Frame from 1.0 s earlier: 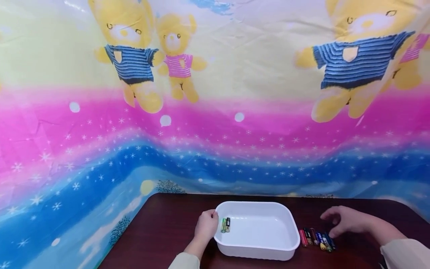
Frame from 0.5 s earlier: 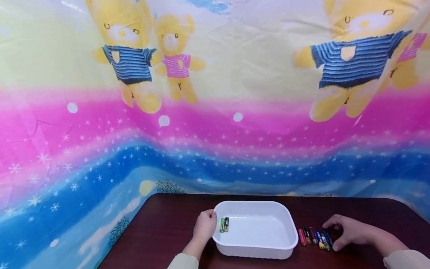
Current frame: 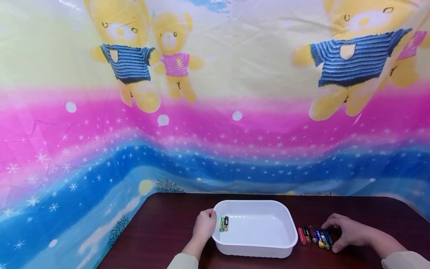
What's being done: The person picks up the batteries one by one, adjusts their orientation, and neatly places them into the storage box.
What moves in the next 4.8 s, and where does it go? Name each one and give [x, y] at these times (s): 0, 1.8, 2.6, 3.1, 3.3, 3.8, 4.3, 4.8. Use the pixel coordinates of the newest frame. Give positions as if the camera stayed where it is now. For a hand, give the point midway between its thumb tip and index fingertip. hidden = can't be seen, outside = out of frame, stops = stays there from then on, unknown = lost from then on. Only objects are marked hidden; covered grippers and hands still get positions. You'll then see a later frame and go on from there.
blue and black battery: [329, 238] [327, 221] [321, 213] [313, 209] [310, 209] [300, 204] [289, 203] [280, 201]
right hand: [333, 238] [330, 223] [325, 216] [317, 212] [313, 211] [303, 207] [293, 205] [283, 203]

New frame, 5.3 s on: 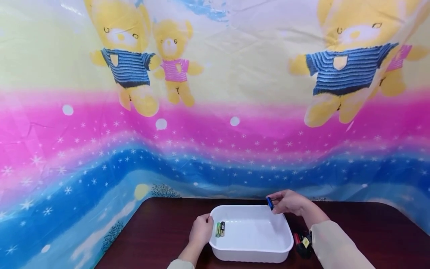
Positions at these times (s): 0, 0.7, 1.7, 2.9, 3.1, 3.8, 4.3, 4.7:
blue and black battery: [270, 204] [261, 201] [254, 201] [244, 211] [241, 214] [234, 224] [229, 226] [228, 227]
right hand: [273, 206] [264, 202] [256, 202] [246, 212] [243, 216] [235, 227] [230, 231] [228, 231]

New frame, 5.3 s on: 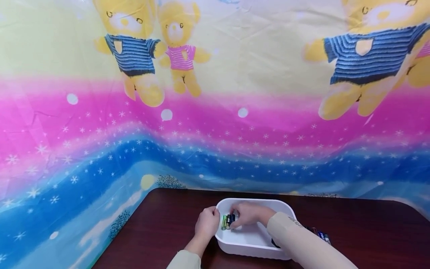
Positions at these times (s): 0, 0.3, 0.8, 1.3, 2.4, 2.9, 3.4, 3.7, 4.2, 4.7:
green and silver battery: [327, 240] [327, 240] [327, 240] [327, 240] [327, 240] [329, 242] [329, 235] [325, 221] [322, 216] [315, 212]
right hand: [232, 222] [232, 216] [256, 199] [298, 207] [333, 243] [334, 245] [332, 236] [329, 224] [326, 218] [318, 213]

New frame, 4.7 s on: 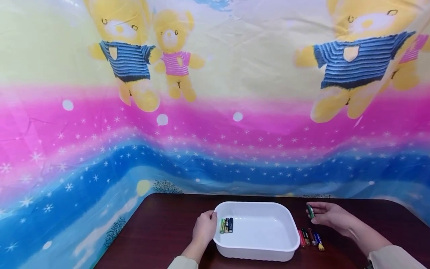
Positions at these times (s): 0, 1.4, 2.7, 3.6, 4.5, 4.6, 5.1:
green and silver battery: [310, 212] [288, 196] [257, 192] [246, 213] [237, 222] stops
right hand: [313, 214] [291, 198] [259, 193] [248, 215] [238, 224] stops

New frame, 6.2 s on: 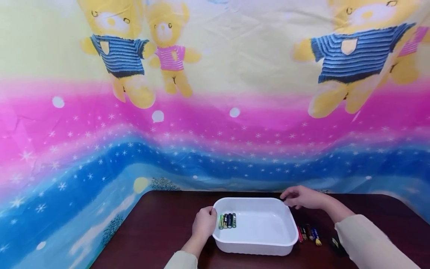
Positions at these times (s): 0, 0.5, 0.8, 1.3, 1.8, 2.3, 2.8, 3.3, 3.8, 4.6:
blue and yellow battery: [316, 237] [316, 237] [316, 237] [316, 235] [316, 235] [317, 222] [310, 210] [300, 200] [283, 191] [258, 185]
right hand: [284, 201] [313, 225] [317, 235] [318, 239] [319, 239] [318, 226] [312, 211] [300, 200] [283, 191] [258, 186]

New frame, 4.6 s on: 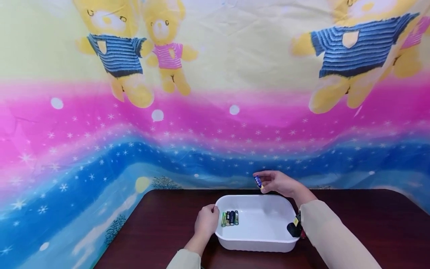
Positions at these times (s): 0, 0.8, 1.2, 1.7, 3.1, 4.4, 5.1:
blue and yellow battery: [259, 182] [248, 198] [246, 211] [242, 216] stops
right hand: [260, 183] [251, 200] [247, 214] [243, 218] [240, 217] [285, 192] [301, 200]

